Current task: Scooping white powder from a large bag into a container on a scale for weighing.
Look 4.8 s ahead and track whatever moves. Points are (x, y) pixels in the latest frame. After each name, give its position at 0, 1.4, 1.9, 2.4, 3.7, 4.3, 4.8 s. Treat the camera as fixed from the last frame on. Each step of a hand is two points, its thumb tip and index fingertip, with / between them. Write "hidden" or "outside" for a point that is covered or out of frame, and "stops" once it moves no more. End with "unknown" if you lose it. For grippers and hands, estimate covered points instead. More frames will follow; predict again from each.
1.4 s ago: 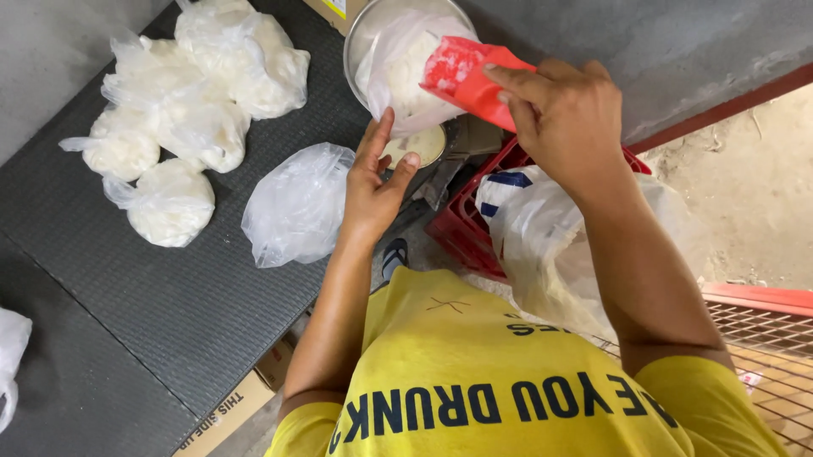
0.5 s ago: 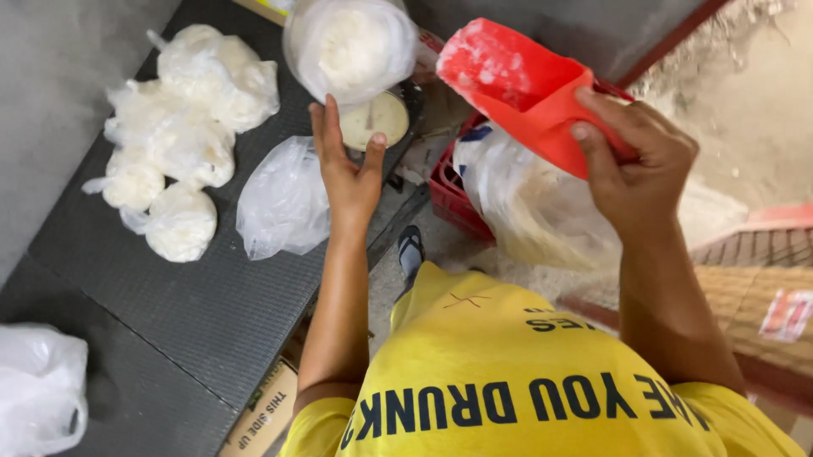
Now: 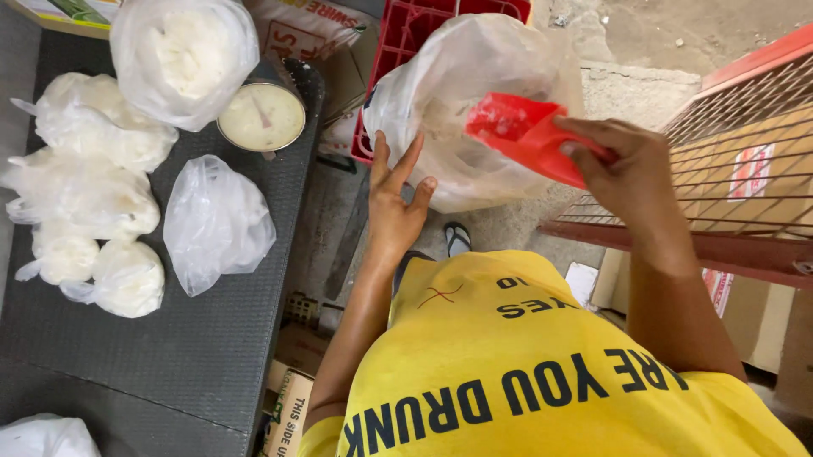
red plastic scoop: (531, 136) (472, 135) (473, 144) (262, 89) (132, 53) (142, 62) (112, 76)
large plastic-lined sack of powder: (473, 114) (476, 117) (466, 119) (465, 136) stops
small open plastic bag of powder: (184, 57) (184, 57) (184, 57) (184, 57) (171, 80) (159, 84) (166, 86)
left hand: (432, 180)/(416, 137) (428, 179)/(408, 139) (414, 183)/(382, 141) (202, 174)/(141, 151) (173, 147)/(125, 121) stops
right hand: (573, 150)/(564, 119) (504, 154)/(489, 126) (521, 167)/(516, 137) (325, 89)/(296, 60) (175, 34)/(137, 41) (176, 46)/(150, 53) (156, 53)/(125, 60)

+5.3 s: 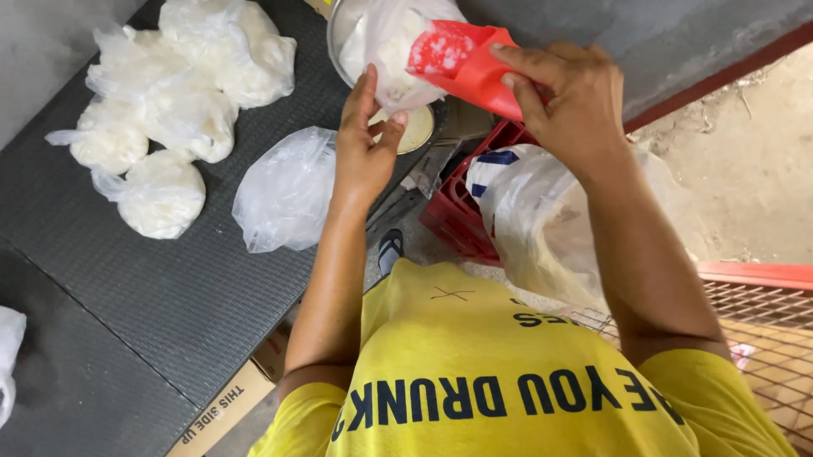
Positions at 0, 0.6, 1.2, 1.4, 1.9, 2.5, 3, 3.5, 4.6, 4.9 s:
red plastic scoop: (467, 67) (699, 181) (624, 257) (619, 249) (619, 251) (594, 230) (584, 235) (609, 259) (587, 246) (619, 260)
large plastic-lined sack of powder: (559, 226) (559, 226) (569, 216) (583, 226) (571, 227) (574, 236) (569, 241) (573, 244) (563, 239) (564, 236)
small open plastic bag of powder: (406, 53) (408, 33) stops
left hand: (402, 115)/(371, 66) (523, 181)/(516, 132) (545, 209)/(566, 181) (570, 217)/(605, 204) (551, 213)/(594, 183) (548, 237)/(596, 200) (542, 249)/(590, 203) (548, 253)/(598, 202) (546, 257)/(592, 205) (543, 249)/(587, 195)
right hand: (521, 82)/(504, 60) (739, 219)/(773, 197) (633, 279)/(637, 253) (620, 276)/(621, 249) (628, 271)/(622, 250) (596, 254)/(591, 229) (599, 249)/(599, 226) (609, 273)/(619, 252) (587, 267)/(599, 258) (623, 291)/(639, 300)

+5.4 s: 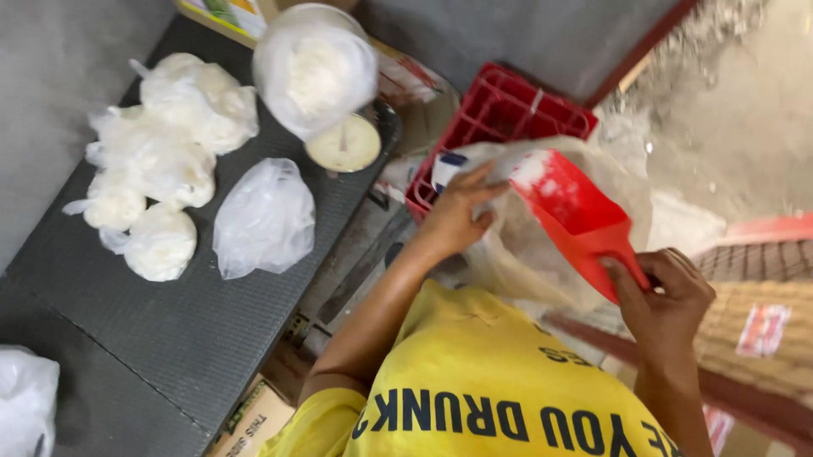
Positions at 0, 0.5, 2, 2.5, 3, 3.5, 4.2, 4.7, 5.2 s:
red plastic scoop: (575, 218) (465, 96) (319, 62) (294, 63) (308, 49) (369, 67) (617, 216) (551, 210) (548, 204)
large plastic-lined sack of powder: (553, 226) (537, 216) (537, 216) (537, 216) (537, 216) (537, 216) (537, 216) (538, 203) (542, 199)
left hand: (489, 217)/(510, 182) (465, 207)/(476, 165) (295, 121)/(269, 84) (298, 119)/(270, 80) (303, 115)/(266, 77) (310, 110)/(270, 72) (450, 165)/(449, 133) (473, 202)/(500, 156) (473, 202)/(495, 152)
right hand: (612, 259)/(626, 269) (509, 110)/(528, 110) (341, 63)/(347, 55) (326, 69)/(320, 58) (334, 61)/(336, 42) (405, 72)/(403, 53) (667, 249)/(671, 241) (572, 215)/(578, 200) (564, 217)/(561, 199)

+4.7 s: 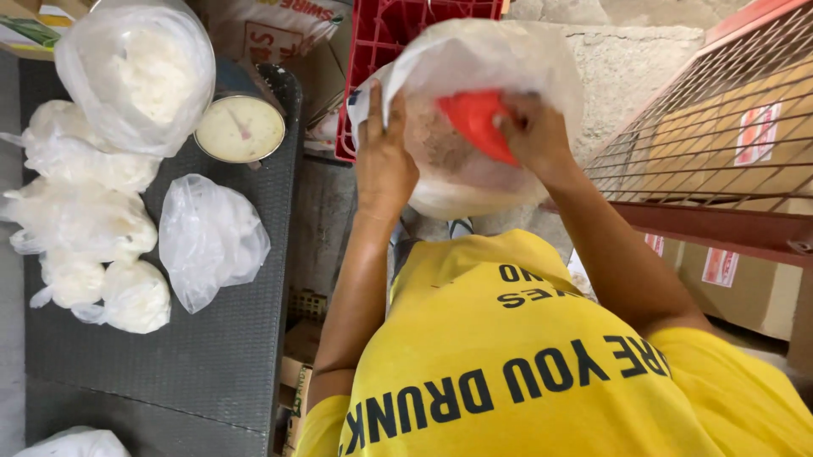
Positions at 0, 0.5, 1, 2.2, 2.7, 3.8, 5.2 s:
red plastic scoop: (480, 123) (472, 119) (462, 117) (490, 147) (511, 148) (480, 151) (223, 79)
large plastic-lined sack of powder: (470, 118) (472, 113) (474, 117) (474, 119) (480, 118) (475, 108) (472, 145)
left hand: (393, 151)/(396, 90) (391, 152)/(387, 89) (408, 154)/(401, 92) (409, 161)/(399, 102) (468, 184)/(463, 131) (379, 126)/(366, 77) (172, 166)/(92, 149)
right hand: (502, 120)/(504, 101) (494, 128)/(484, 108) (477, 133)/(471, 109) (529, 165)/(527, 136) (521, 151)/(521, 130) (517, 174)/(518, 148) (275, 70)/(248, 34)

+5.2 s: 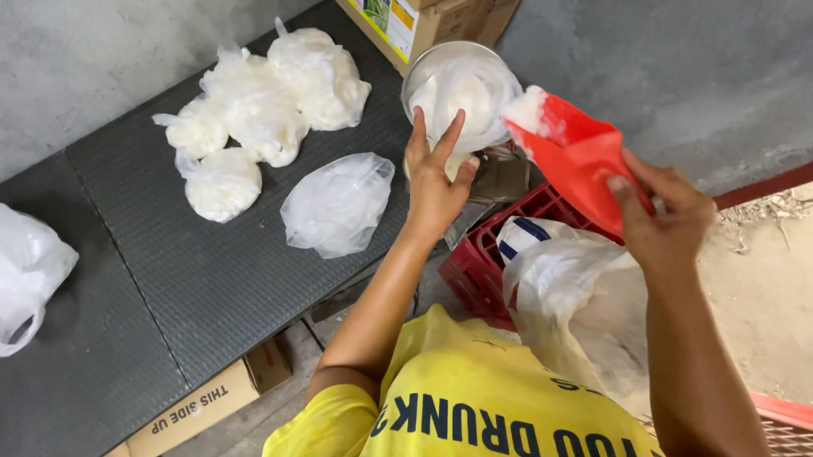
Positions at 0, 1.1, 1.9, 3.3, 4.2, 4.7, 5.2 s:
red plastic scoop: (574, 155) (510, 111) (513, 117) (713, 250) (688, 342) (658, 337) (614, 333)
large plastic-lined sack of powder: (584, 305) (584, 305) (584, 305) (584, 305) (633, 284) (604, 301) (608, 309)
left hand: (471, 159)/(461, 115) (446, 155)/(430, 112) (448, 157)/(431, 114) (550, 204)/(523, 155) (608, 244)/(661, 234) (575, 271)/(625, 248) (575, 282)/(627, 257)
right hand: (616, 181)/(631, 155) (545, 126)/(546, 100) (543, 132)/(543, 114) (740, 299)/(761, 291) (700, 372)/(713, 355) (666, 357)/(674, 333) (625, 342)/(628, 323)

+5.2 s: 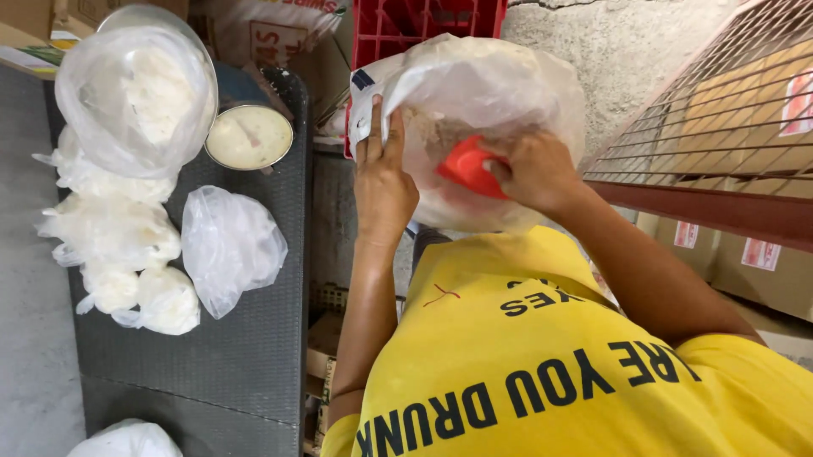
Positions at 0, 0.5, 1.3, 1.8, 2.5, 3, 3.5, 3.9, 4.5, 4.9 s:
red plastic scoop: (475, 166) (469, 128) (458, 135) (467, 158) (349, 213) (127, 173) (96, 174) (80, 168) (72, 155) (336, 78)
large plastic-lined sack of powder: (473, 133) (476, 131) (471, 136) (467, 133) (445, 158) stops
small open plastic bag of powder: (137, 99) (137, 99) (137, 99) (137, 99) (137, 99) (171, 137) (151, 145) (132, 154) (79, 174) (39, 161)
left hand: (388, 170)/(395, 107) (389, 176)/(392, 112) (393, 182)/(396, 119) (383, 173)/(376, 119) (214, 227)/(167, 215) (177, 216)/(128, 204) (153, 216)/(106, 200) (145, 222)/(94, 207) (141, 227)/(76, 212) (150, 210)/(107, 200)
right hand: (490, 165)/(480, 143) (494, 136)/(485, 112) (474, 151)/(467, 127) (504, 181)/(498, 158) (409, 214)/(376, 180) (155, 152)/(113, 143) (102, 158)/(82, 157) (86, 154)/(66, 150) (113, 145)/(70, 133) (400, 109)/(396, 62)

